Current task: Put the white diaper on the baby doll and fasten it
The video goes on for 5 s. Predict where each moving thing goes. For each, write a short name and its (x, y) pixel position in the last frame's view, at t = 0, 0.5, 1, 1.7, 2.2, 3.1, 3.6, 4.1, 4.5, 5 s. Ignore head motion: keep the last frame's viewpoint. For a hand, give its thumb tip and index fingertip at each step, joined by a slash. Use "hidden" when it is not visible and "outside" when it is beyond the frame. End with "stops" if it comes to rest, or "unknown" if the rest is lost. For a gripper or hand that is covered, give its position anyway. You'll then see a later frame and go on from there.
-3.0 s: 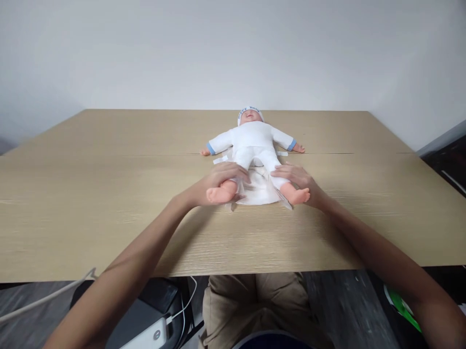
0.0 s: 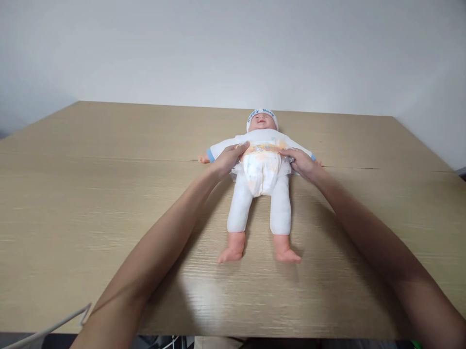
white diaper with orange print: (262, 169) (263, 183) (260, 186) (265, 188) (263, 193) stops
left hand: (255, 141)/(243, 157) (255, 155)/(240, 172) (250, 151)/(246, 167) (270, 177)/(278, 171) (291, 177)/(289, 169) (293, 184)/(287, 170) (287, 178)/(285, 170) (285, 177)/(288, 165) (285, 172)/(286, 165) (281, 165)/(286, 161)
right hand: (276, 152)/(278, 156) (294, 159)/(298, 161) (267, 185)/(253, 166) (299, 181)/(301, 177) (302, 189)/(310, 190) (290, 167)/(293, 177) (291, 168)/(291, 178) (288, 166)/(293, 179) (291, 179)/(286, 177) (291, 193)/(282, 172)

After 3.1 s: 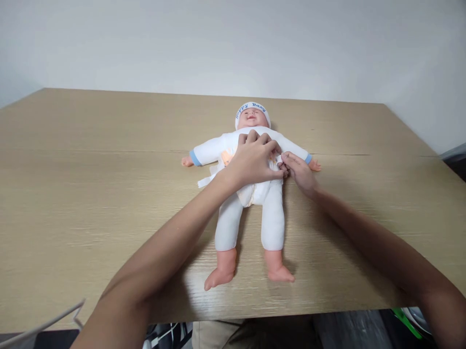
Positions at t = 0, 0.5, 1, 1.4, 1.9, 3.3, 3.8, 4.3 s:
left hand: (284, 172)/(277, 158) (277, 166)/(275, 158) (275, 165)/(278, 153) (274, 160)/(276, 153) (270, 153)/(276, 149) (212, 176)/(204, 182) (206, 167)/(202, 178) (214, 157)/(210, 170)
right hand: (279, 153)/(284, 165) (280, 155)/(281, 166) (277, 153)/(283, 167) (281, 167)/(276, 165) (281, 181)/(272, 160) (230, 156)/(221, 149) (227, 168)/(225, 178) (215, 153)/(226, 166)

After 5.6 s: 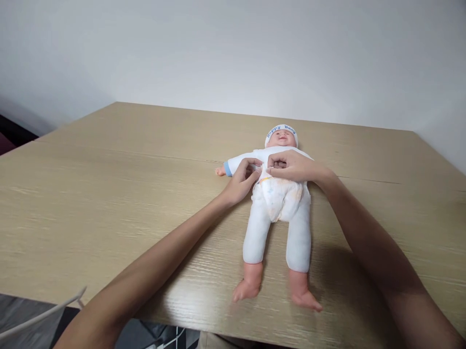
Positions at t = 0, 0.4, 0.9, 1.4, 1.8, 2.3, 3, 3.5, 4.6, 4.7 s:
left hand: (264, 169)/(261, 165) (265, 168)/(261, 171) (258, 187)/(272, 177) (276, 239)/(278, 233) (273, 221)/(265, 224) (278, 217)/(265, 221) (279, 218)/(271, 214) (276, 215)/(266, 221) (276, 214)/(263, 215) (276, 215)/(265, 214)
right hand: (269, 171)/(276, 175) (271, 173)/(281, 172) (276, 171)/(282, 166) (281, 233)/(287, 239) (296, 227)/(298, 227) (291, 227)/(287, 219) (290, 233)/(285, 217) (290, 232)/(286, 216) (285, 237)/(287, 218) (284, 236)/(289, 218)

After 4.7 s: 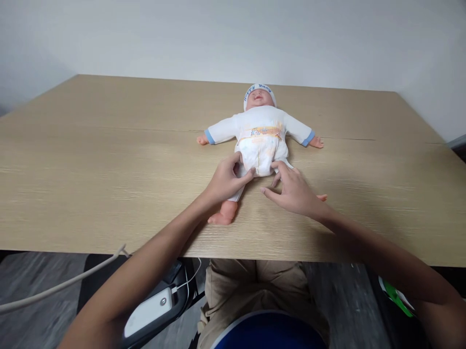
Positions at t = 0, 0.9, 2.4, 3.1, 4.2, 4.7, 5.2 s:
left hand: (254, 170)/(245, 170) (258, 170)/(253, 167) (261, 167)/(256, 165) (260, 167)/(256, 164) (259, 167)/(255, 166) (259, 164)/(256, 163) (257, 162)/(255, 167)
right hand: (264, 189)/(267, 173) (265, 188)/(263, 172) (268, 179)/(273, 167) (262, 193)/(267, 171) (275, 171)/(277, 172) (267, 173)/(274, 174) (268, 168)/(278, 178)

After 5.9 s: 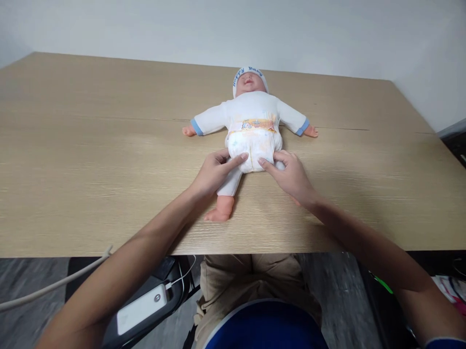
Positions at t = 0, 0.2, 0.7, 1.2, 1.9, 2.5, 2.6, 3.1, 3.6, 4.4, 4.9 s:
left hand: (252, 155)/(251, 159) (252, 154)/(251, 158) (256, 169)/(250, 157) (254, 172)/(250, 158) (244, 155)/(244, 157) (241, 153)/(241, 156) (241, 153)/(242, 155) (243, 153)/(243, 151) (242, 153)/(241, 151) (242, 152)/(242, 151) (240, 150)/(238, 153)
right hand: (258, 158)/(265, 169) (259, 159)/(271, 171) (260, 167)/(269, 171) (263, 170)/(271, 168) (264, 165)/(272, 162) (266, 163)/(274, 161) (266, 162)/(273, 161) (267, 160)/(272, 163) (267, 159)/(271, 163) (267, 160)/(273, 164) (269, 159)/(278, 164)

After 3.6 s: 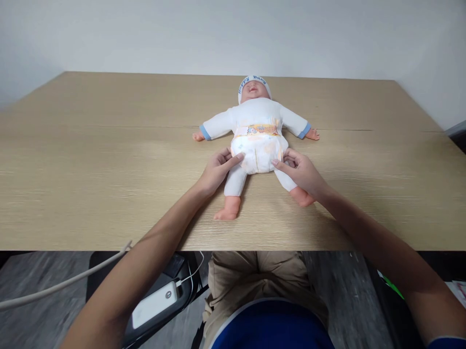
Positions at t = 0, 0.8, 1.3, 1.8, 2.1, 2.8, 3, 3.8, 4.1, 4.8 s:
baby doll in white outfit and cap: (256, 131) (256, 131) (256, 131) (256, 131) (256, 131) (256, 132) (256, 132) (305, 284) outside (294, 339)
white diaper with orange print: (258, 149) (258, 149) (259, 149) (258, 149) (258, 149) (261, 153) (261, 153) (323, 293) outside (306, 304)
left hand: (246, 155)/(246, 154) (247, 154)/(247, 153) (245, 153)/(243, 155) (244, 153)/(236, 161) (239, 151)/(233, 157) (227, 127)/(217, 120) (229, 131)/(217, 123) (243, 267)/(229, 228) outside outside/(234, 334)
right hand: (270, 161)/(275, 164) (270, 161)/(276, 165) (272, 160)/(281, 165) (275, 162)/(284, 165) (284, 155)/(288, 155) (292, 135)/(296, 120) (292, 132)/(297, 123) (326, 226)/(319, 202) (357, 346)/(331, 303) (306, 273)/(299, 265)

